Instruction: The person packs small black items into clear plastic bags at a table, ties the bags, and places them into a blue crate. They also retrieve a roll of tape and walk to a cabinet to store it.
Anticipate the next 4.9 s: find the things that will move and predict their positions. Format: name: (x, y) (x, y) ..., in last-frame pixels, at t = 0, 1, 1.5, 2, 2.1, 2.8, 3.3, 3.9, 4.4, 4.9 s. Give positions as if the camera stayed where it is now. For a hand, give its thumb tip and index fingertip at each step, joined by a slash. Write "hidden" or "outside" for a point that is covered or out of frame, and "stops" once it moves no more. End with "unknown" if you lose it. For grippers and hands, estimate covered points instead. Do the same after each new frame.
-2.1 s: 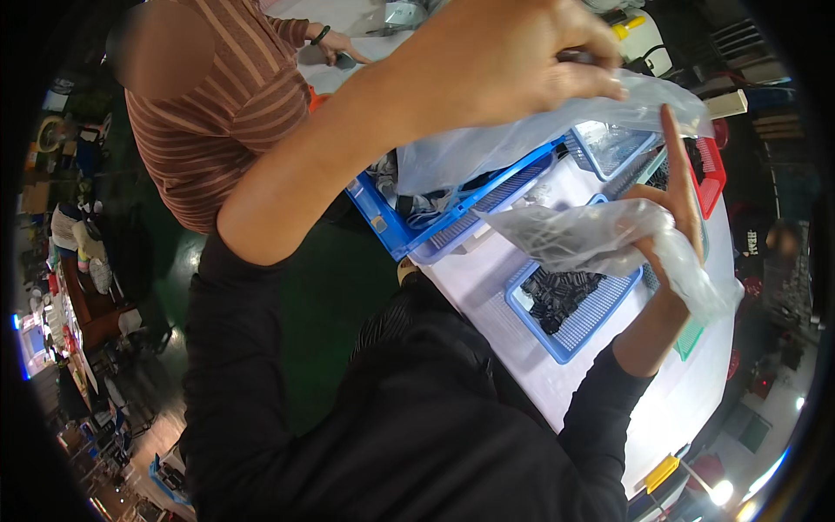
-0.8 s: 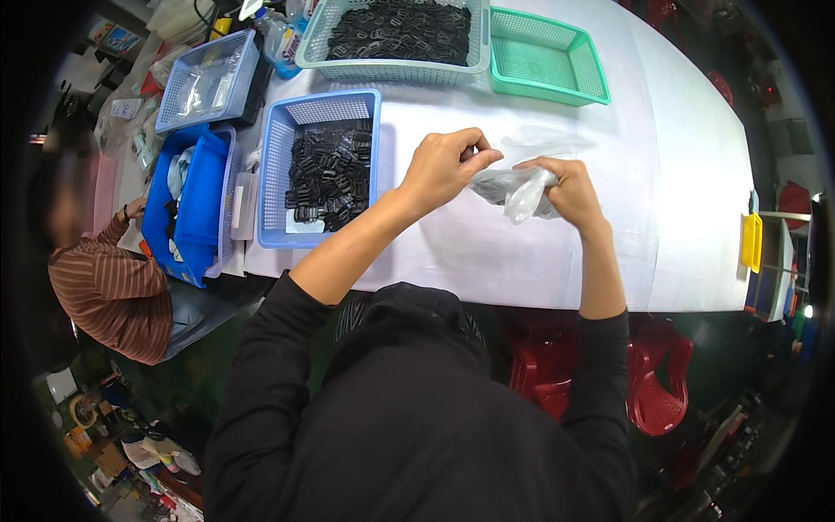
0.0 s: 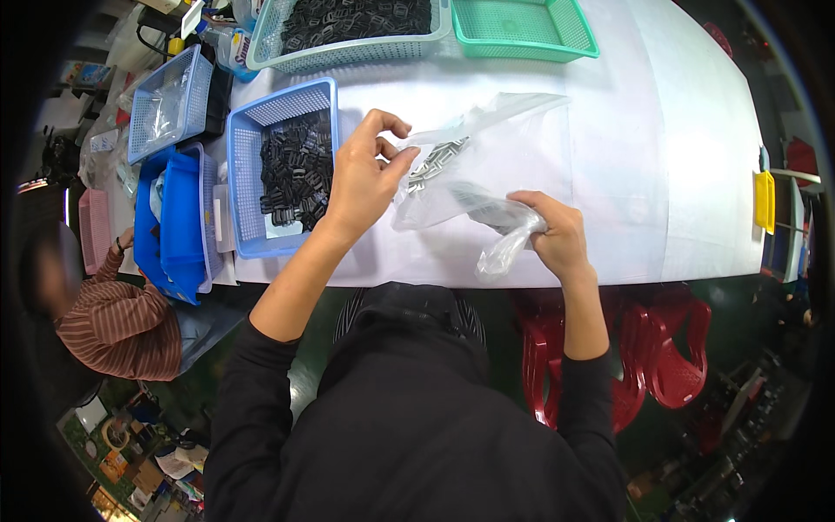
large clear bag with small metal parts: (476, 154) (451, 148) (452, 132) (434, 127) (445, 127) (450, 182) (443, 189) (445, 182) (447, 189) (440, 186)
left hand: (415, 143)/(405, 148) (411, 215)/(426, 142) (388, 154)/(388, 89) (450, 21)/(448, 17) (408, 11)/(412, 12) (358, 144)/(356, 121) (417, 100)/(448, 108) (424, 152)/(432, 153) (397, 131)/(413, 144) (440, 155)/(449, 141)
right hand: (524, 223)/(513, 193) (475, 117)/(468, 116) (391, 223)/(400, 200) (423, 227)/(414, 225) (491, 237)/(482, 235) (577, 205)/(582, 204) (467, 128)/(455, 131) (461, 144)/(462, 145) (521, 122)/(488, 124) (455, 148)/(457, 146)

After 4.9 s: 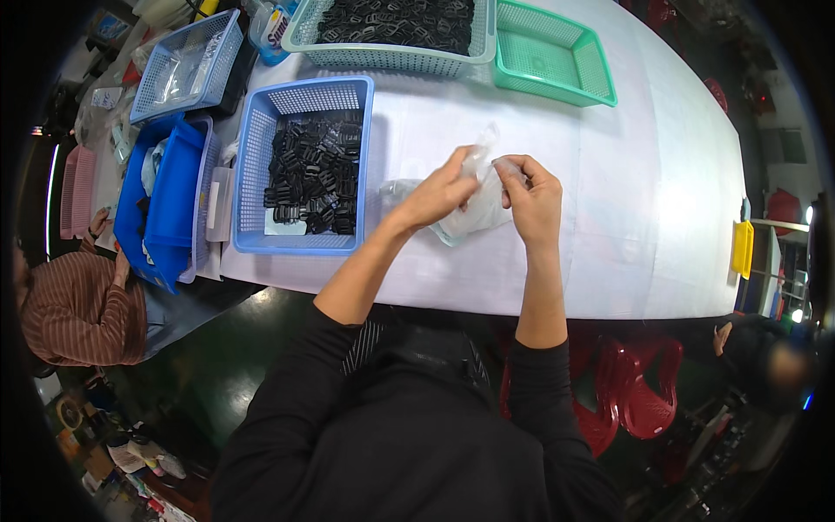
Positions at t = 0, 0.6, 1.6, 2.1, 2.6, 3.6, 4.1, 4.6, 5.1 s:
large clear bag with small metal parts: (470, 206) (452, 213) (465, 208) (452, 189) stops
left hand: (481, 175)/(485, 163) (485, 162)/(483, 190) (457, 203)/(445, 206) (419, 316)/(418, 297) (293, 290)/(272, 282) (352, 308)/(348, 282) (351, 237)/(336, 229) (340, 234)/(332, 236) (338, 237)/(343, 244)
right hand: (497, 170)/(497, 169) (483, 176)/(490, 178) (478, 151)/(475, 161) (507, 164)/(534, 142) (328, 345)/(319, 347) (340, 222)/(334, 210) (332, 212)/(323, 204) (327, 218)/(324, 214) (325, 221)/(330, 211)

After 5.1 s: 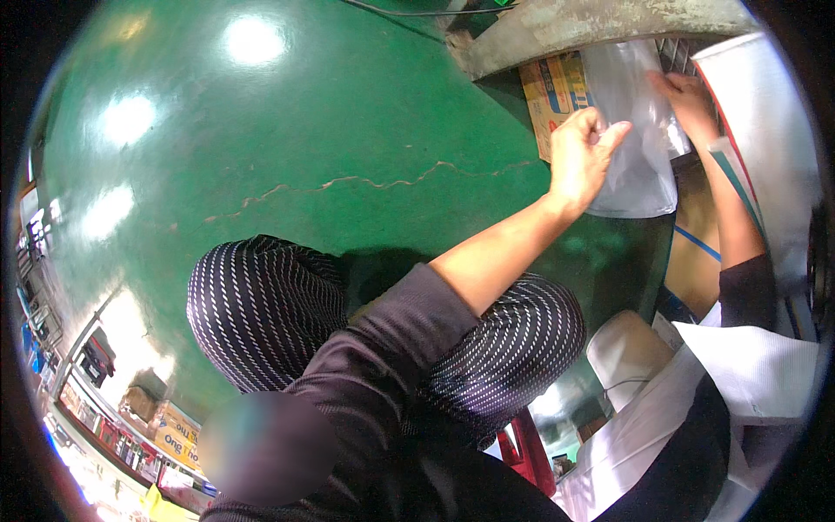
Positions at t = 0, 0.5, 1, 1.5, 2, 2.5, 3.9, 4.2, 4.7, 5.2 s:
clear plastic bag with paper label: (629, 137) (520, 122) (437, 144) hidden hidden hidden hidden hidden hidden hidden
left hand: (623, 130)/(598, 142) (431, 134)/(422, 123) (265, 69)/(277, 28) unknown
right hand: (646, 85)/(657, 93) (613, 109)/(605, 86) (644, 97)/(659, 70) (115, 216)/(125, 198) unknown

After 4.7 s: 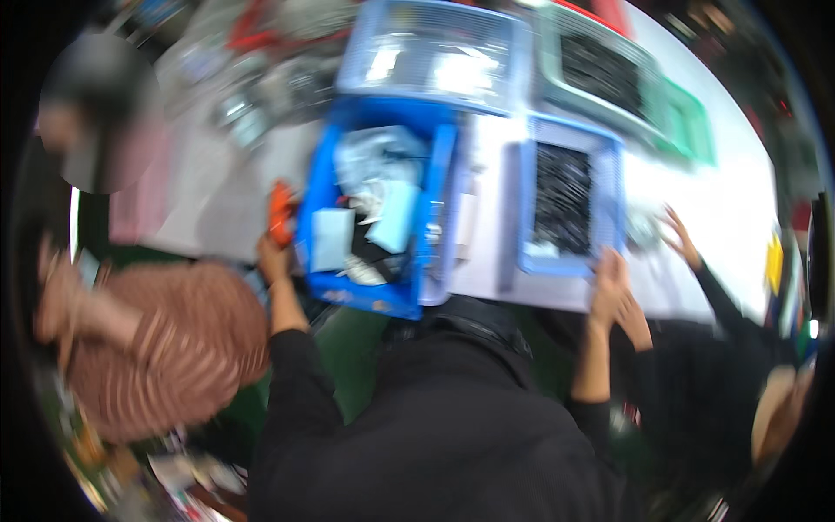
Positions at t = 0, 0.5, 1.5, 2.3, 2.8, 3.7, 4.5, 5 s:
large clear bag with small metal parts: (641, 227) (641, 227) (641, 227) (641, 227) (641, 227) (641, 227) (641, 227) (663, 218)
left hand: (285, 240)/(274, 230) (294, 249)/(274, 231) (293, 245)/(274, 231) (285, 239)/(266, 232) (290, 248)/(272, 232) (292, 248)/(270, 231) (277, 300)/(262, 285) (310, 348)/(296, 333)
right hand: (604, 252)/(599, 250) (595, 245)/(590, 243) (547, 247)/(541, 247) (597, 287)/(592, 283) (600, 277)/(594, 276) (584, 273)/(578, 272) (638, 215)/(663, 196) (681, 214)/(683, 194)

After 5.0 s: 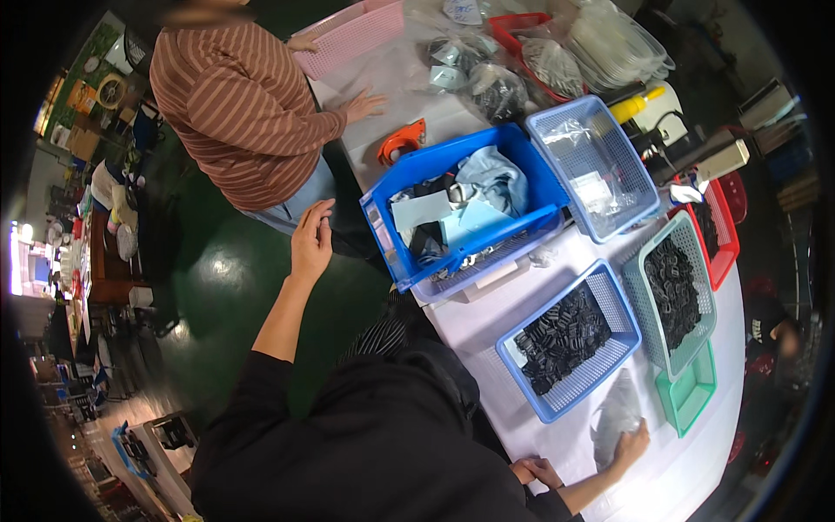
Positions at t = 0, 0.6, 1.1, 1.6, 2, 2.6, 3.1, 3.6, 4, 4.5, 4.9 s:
large clear bag with small metal parts: (616, 418) (504, 57) (470, 113) (449, 106) stops
clear plastic bag with paper label: (378, 91) (378, 91) (378, 91) (378, 95) (373, 82) (449, 126) (406, 347) (434, 388) (426, 327) (393, 314) (372, 305)
pink plastic basket: (350, 35) (350, 35) (350, 35) (350, 35) (350, 35) (350, 35) (350, 35) (350, 35) (350, 35) (359, 81) (364, 54)
bunch of silver metal buckles: hidden (370, 45) (370, 45) (370, 45) (370, 45) (370, 45) (370, 45) (370, 45) (370, 45) (388, 74) (406, 41)
left hand: (321, 221)/(328, 201) (362, 155)/(373, 142) (356, 164)/(366, 151) (360, 157)/(369, 139) (372, 132)/(368, 107) (421, 219)/(449, 200) (470, 266)/(472, 248) (430, 311)/(462, 300) (424, 323)/(457, 317) (388, 296)/(399, 294) (386, 314)/(388, 313)
right hand: (629, 430)/(644, 418) (535, 76)/(547, 59) (474, 106)/(489, 98) (417, 104)/(425, 104) (426, 86)/(425, 92) (531, 194)/(521, 193) (486, 313)/(480, 319) (566, 398)/(579, 394) (485, 116)/(492, 113) (397, 97)/(401, 107) (405, 98)/(411, 98)

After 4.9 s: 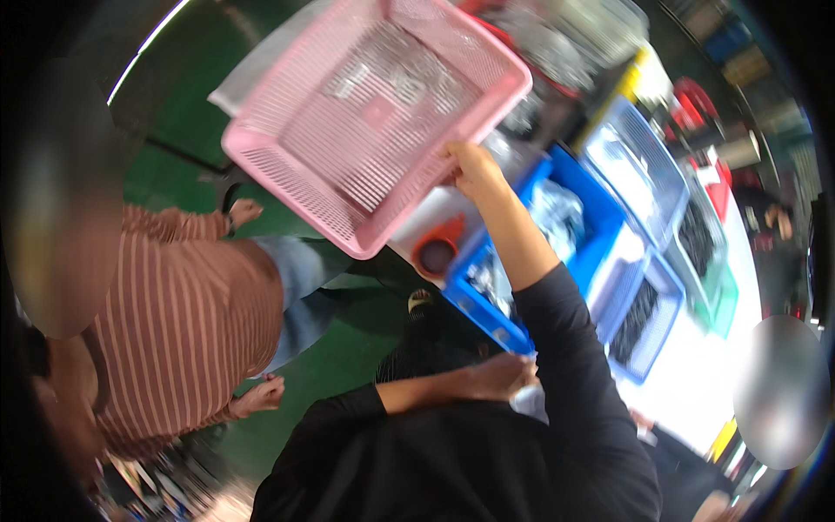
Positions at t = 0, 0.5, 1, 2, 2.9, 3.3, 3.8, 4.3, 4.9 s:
clear plastic bag with paper label: (528, 398) (632, 442) (639, 426) (645, 390) (663, 400) (634, 413) (665, 470) (726, 467) (723, 474)
pink plastic basket: (378, 115) (735, 350) (735, 381) (735, 343) (692, 377) (698, 413) (698, 413) hidden hidden
bunch of silver metal buckles: (391, 68) (739, 331) (707, 398) (622, 349) (621, 349) (625, 375) (622, 413) (678, 363) (663, 343)
left hand: (524, 389)/(522, 385) (610, 377)/(632, 372) (643, 354)/(656, 332) (636, 322)/(646, 291) (625, 340)/(645, 323) (614, 334)/(619, 325) (666, 327)/(652, 314) (793, 299)/(788, 325) (770, 290)/(771, 309)
right hand: (440, 153)/(437, 146) (736, 358)/(734, 339) (704, 410)/(722, 402) (694, 380)/(701, 375) (663, 382)/(665, 368) (662, 381)/(668, 372) (690, 433)/(698, 435) (785, 374)/(782, 368) (784, 349)/(777, 332)

